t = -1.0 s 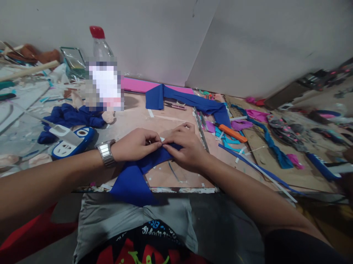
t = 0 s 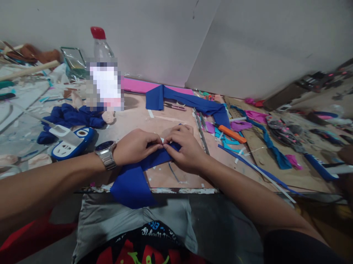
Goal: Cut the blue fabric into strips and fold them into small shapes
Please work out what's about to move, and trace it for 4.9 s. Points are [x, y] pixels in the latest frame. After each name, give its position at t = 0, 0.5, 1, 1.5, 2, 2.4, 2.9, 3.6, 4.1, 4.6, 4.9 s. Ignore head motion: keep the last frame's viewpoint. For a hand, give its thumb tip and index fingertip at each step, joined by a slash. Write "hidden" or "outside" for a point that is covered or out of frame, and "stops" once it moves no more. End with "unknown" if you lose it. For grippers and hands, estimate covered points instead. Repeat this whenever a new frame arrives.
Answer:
blue fabric strip: [145, 165] [144, 165] [147, 163] [146, 162] [147, 163] [146, 165] [146, 163] stops
left hand: [162, 146]/[161, 148] [162, 148]/[161, 149] [153, 147]/[159, 150] [149, 149]/[161, 153] [154, 152]/[160, 157] [165, 151]/[154, 157] [161, 148]/[164, 155] [155, 139]/[158, 139] [161, 143]/[162, 146] [158, 146]/[161, 151] [164, 144]/[159, 151]
right hand: [165, 145]/[165, 146] [166, 146]/[166, 147] [171, 143]/[171, 144] [174, 142]/[174, 144] [169, 146]/[170, 148] [165, 149]/[165, 149] [165, 147]/[164, 147] [170, 138]/[170, 140] [167, 141]/[166, 142] [165, 146]/[163, 146] [165, 146]/[163, 146]

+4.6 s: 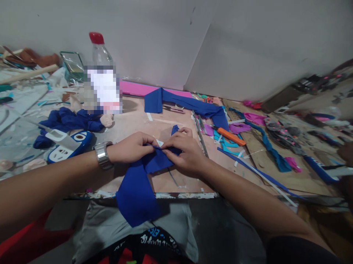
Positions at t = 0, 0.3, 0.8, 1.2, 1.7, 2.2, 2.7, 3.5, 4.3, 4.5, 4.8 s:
blue fabric strip: [146, 164] [145, 165] [145, 165] [145, 168] [144, 168] [143, 169] stops
left hand: [156, 150]/[159, 155] [163, 147]/[157, 155] [161, 148]/[158, 153] [160, 149]/[159, 150] [160, 147]/[158, 149] [161, 148]/[162, 148] [159, 151]/[159, 151] [161, 152]/[161, 155] [157, 153]/[155, 159] stops

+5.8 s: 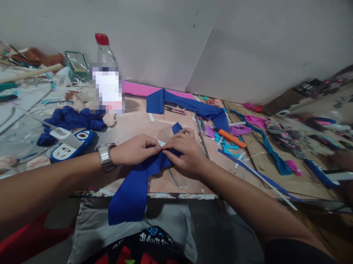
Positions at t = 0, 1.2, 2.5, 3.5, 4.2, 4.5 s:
left hand: [164, 150]/[157, 158] [164, 148]/[157, 157] [162, 152]/[161, 153] [152, 150]/[161, 153] [149, 161]/[164, 162] [154, 163]/[163, 165]
right hand: [164, 151]/[161, 150] [164, 149]/[162, 149] [165, 148]/[165, 150] [170, 145]/[171, 147] [174, 147]/[175, 148] [169, 151]/[171, 153]

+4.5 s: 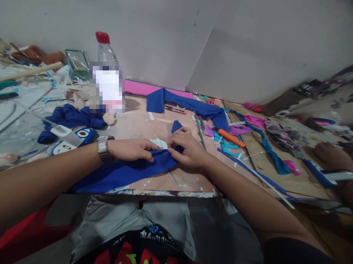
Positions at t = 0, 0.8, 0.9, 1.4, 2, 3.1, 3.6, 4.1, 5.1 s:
blue fabric strip: [140, 168] [137, 170] [137, 171] [138, 168] [136, 171] [136, 169] [136, 171] [137, 171] [136, 175]
left hand: [154, 161]/[163, 163] [161, 156]/[148, 159] [162, 156]/[148, 159] [160, 152]/[151, 159] [162, 153]/[147, 156] [162, 150]/[151, 158] [161, 152]/[147, 156] [161, 148]/[153, 157] [161, 151]/[153, 159]
right hand: [169, 149]/[170, 151] [163, 153]/[164, 154] [162, 154]/[162, 153] [162, 151]/[160, 152] [163, 151]/[159, 151] [163, 149]/[161, 150] [162, 151]/[161, 152] [164, 151]/[160, 152] [163, 148]/[162, 150]

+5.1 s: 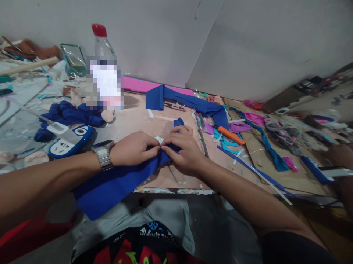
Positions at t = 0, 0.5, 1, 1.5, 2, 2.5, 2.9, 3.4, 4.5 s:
left hand: [161, 148]/[153, 157] [162, 148]/[159, 156] [162, 149]/[154, 156] [164, 145]/[156, 155] [160, 149]/[156, 154] [161, 150]/[152, 156] [155, 158]/[148, 158] [161, 152]/[152, 158] [160, 156]/[150, 159]

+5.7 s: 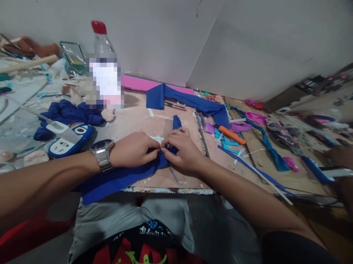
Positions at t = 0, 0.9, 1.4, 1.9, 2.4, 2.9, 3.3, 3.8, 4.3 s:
blue fabric strip: [138, 172] [140, 170] [139, 170] [139, 168] [139, 171] [139, 168] [140, 169] [141, 164] [142, 163]
left hand: [159, 151]/[154, 157] [159, 150]/[150, 157] [160, 153]/[151, 158] [162, 148]/[153, 157] [160, 149]/[154, 155] [161, 147]/[156, 150] [160, 148]/[158, 152] [158, 144]/[154, 150] [160, 144]/[158, 149]
right hand: [162, 149]/[162, 149] [165, 149]/[164, 150] [161, 150]/[160, 151] [163, 149]/[160, 150] [162, 148]/[162, 149] [165, 147]/[164, 148] [164, 148]/[163, 147] [165, 145]/[163, 143] [165, 144]/[163, 142]

